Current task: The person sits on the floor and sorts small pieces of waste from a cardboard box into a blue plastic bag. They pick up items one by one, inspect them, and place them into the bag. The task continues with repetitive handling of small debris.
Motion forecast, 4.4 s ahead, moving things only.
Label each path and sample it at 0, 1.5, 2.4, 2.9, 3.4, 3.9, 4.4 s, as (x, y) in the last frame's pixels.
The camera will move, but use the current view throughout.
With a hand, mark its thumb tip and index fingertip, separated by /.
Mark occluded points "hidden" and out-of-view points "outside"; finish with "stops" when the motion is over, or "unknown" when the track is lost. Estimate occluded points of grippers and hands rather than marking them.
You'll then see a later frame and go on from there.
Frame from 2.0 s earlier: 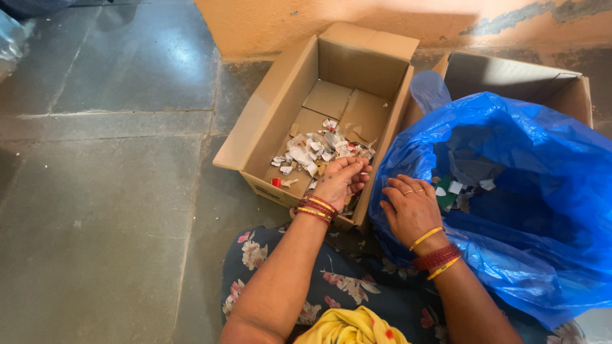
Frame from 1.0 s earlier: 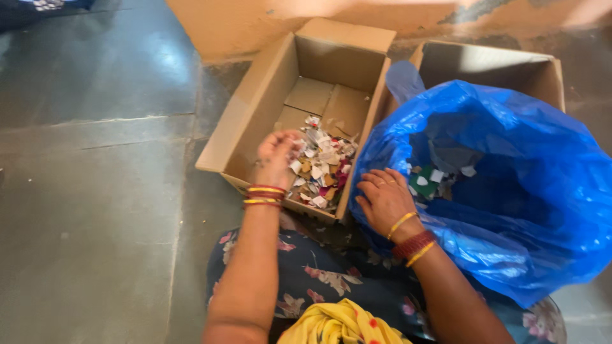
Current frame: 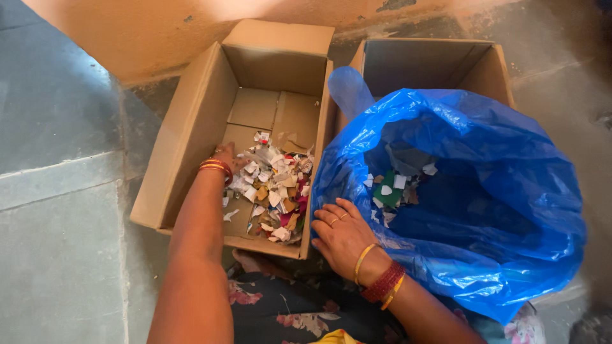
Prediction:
handful of torn paper scraps: (272, 184) (284, 180) (283, 189) (283, 189) (284, 197) (286, 181) (291, 186)
left hand: (248, 164)/(232, 145) (284, 154)/(267, 139) (233, 153)/(229, 139) (236, 201)/(234, 186) (253, 218)/(247, 211) (266, 165)/(263, 158) (306, 166)/(303, 155)

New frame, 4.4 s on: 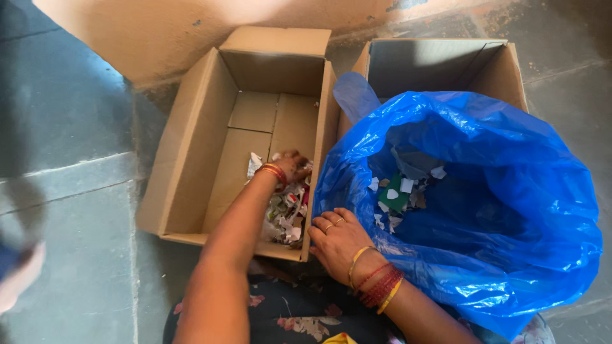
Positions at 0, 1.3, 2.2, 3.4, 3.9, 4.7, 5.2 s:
magenta cloth scrap: (305, 198) (292, 209) (289, 204) (293, 218) (258, 205) (293, 240) (316, 226)
handful of torn paper scraps: (291, 196) (279, 227) (255, 252) (270, 268) (231, 250) (248, 291) (237, 281)
long white paper strip: hidden hidden hidden (271, 239) (244, 229) (260, 246) (263, 242)
left hand: (311, 173)/(309, 162) (275, 193)/(281, 179) (285, 197)/(294, 189) (292, 202)/(289, 194) (248, 190)/(243, 184) (283, 204)/(278, 195) (282, 205)/(278, 197)
right hand: (312, 248)/(312, 231) (321, 246)/(321, 230) (298, 252)/(284, 224) (314, 241)/(314, 210) (318, 233)/(313, 215) (313, 230)/(316, 214) (353, 219)/(352, 220)

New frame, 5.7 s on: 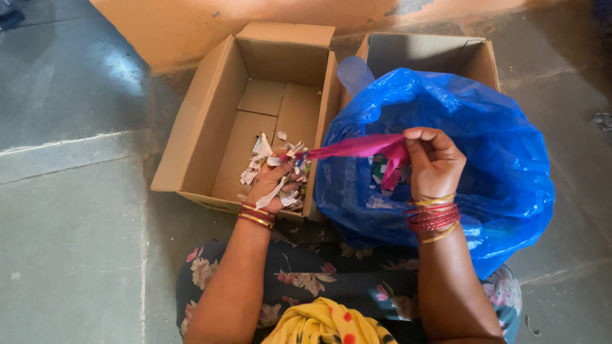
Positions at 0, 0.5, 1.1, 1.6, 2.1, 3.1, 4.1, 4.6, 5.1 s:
magenta cloth scrap: (371, 150) (462, 142) (411, 168) stops
handful of torn paper scraps: (286, 174) (281, 177) (282, 179) (305, 189) (303, 189) (313, 216) (315, 201) (307, 194) (307, 193)
long white paper strip: (272, 194) (270, 188) (269, 197) (288, 214) (294, 211) (307, 228) (304, 222) (310, 216) (309, 209)
left hand: (288, 163)/(285, 155) (283, 157)/(279, 152) (290, 166)/(286, 158) (319, 191)/(318, 183) (318, 182)/(317, 174) (333, 213)/(341, 201) (331, 188)/(341, 187) (326, 181)/(329, 179) (318, 170)/(328, 174)
right hand: (409, 136)/(411, 133) (507, 128)/(516, 126) (367, 157)/(364, 147) (339, 175)/(337, 169) (331, 181)/(333, 171) (318, 195)/(316, 188) (344, 175)/(340, 169) (331, 182)/(330, 174) (342, 173)/(340, 167)

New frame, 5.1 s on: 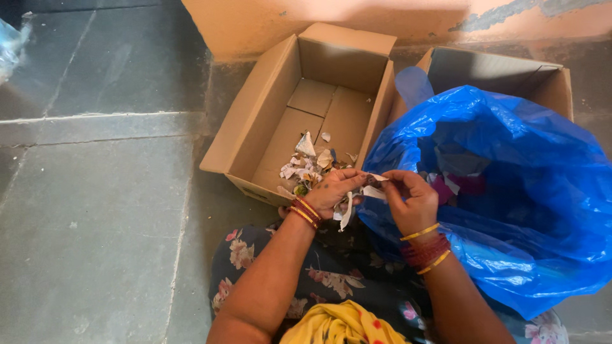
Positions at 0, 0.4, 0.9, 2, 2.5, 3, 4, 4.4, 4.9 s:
handful of torn paper scraps: (348, 197) (346, 201) (333, 190) (321, 190) (312, 203) (320, 201) (318, 202) (315, 198) (312, 192)
long white paper strip: (347, 212) (343, 206) (333, 194) (319, 189) (311, 206) (321, 201) (320, 204) (316, 199) (314, 193)
small white paper bit: hidden hidden hidden (348, 226) hidden hidden hidden hidden (415, 183)
left hand: (363, 175)/(372, 180) (355, 166)/(369, 178) (339, 162)/(342, 166) (321, 161)/(322, 163) (316, 176)/(318, 175) (323, 175)/(324, 175) (323, 177)/(325, 177) (318, 172)/(318, 171) (314, 166)/(315, 166)
right hand: (388, 182)/(387, 176) (381, 184)/(382, 177) (398, 198)/(397, 192) (362, 242)/(355, 233) (365, 253)/(356, 239) (316, 238)/(307, 225) (341, 237)/(330, 231) (344, 238)/(341, 237) (426, 196)/(427, 180)

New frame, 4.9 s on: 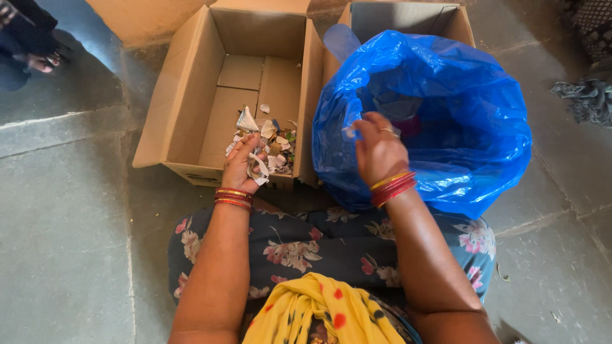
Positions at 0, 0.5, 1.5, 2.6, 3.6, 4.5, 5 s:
handful of torn paper scraps: (257, 164) (264, 165) (266, 166) (268, 174) (285, 158) (286, 157) (285, 165)
long white paper strip: (259, 165) (266, 165) (267, 167) (269, 175) (292, 144) (363, 97) hidden
blue plastic bag: (423, 122) (423, 122) (423, 122) (404, 131) (412, 128) stops
left hand: (253, 137)/(254, 138) (261, 139)/(261, 139) (261, 140)/(263, 139) (266, 145)/(267, 144) (285, 131)/(285, 131) (285, 132)/(288, 133) (292, 136)/(295, 134)
right hand: (361, 141)/(358, 126) (329, 164)/(343, 128) (298, 184)/(297, 183) (328, 186)/(337, 178) (306, 171)/(297, 144) (372, 127)/(389, 94) (313, 171)/(300, 151)

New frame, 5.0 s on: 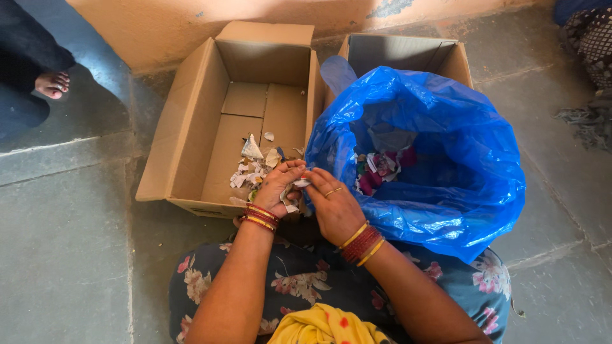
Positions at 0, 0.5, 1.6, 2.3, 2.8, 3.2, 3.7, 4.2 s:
handful of torn paper scraps: (292, 195) (290, 195) (294, 199) (282, 186) (297, 186) (289, 186) (300, 188) (295, 188)
grey-white folded paper scrap: (301, 183) (315, 170) hidden hidden hidden hidden hidden hidden
left hand: (299, 167)/(302, 165) (295, 165)/(304, 164) (306, 172)/(310, 173) (269, 153)/(290, 158) (298, 166)/(303, 161) (287, 163)/(291, 159) (306, 178)/(312, 164) (304, 176)/(309, 163)
right hand: (319, 203)/(306, 184) (329, 187)/(324, 176) (328, 185)/(326, 173) (295, 226)/(287, 212) (301, 219)/(296, 194) (328, 191)/(324, 174) (320, 197)/(316, 176) (357, 170)/(356, 151)

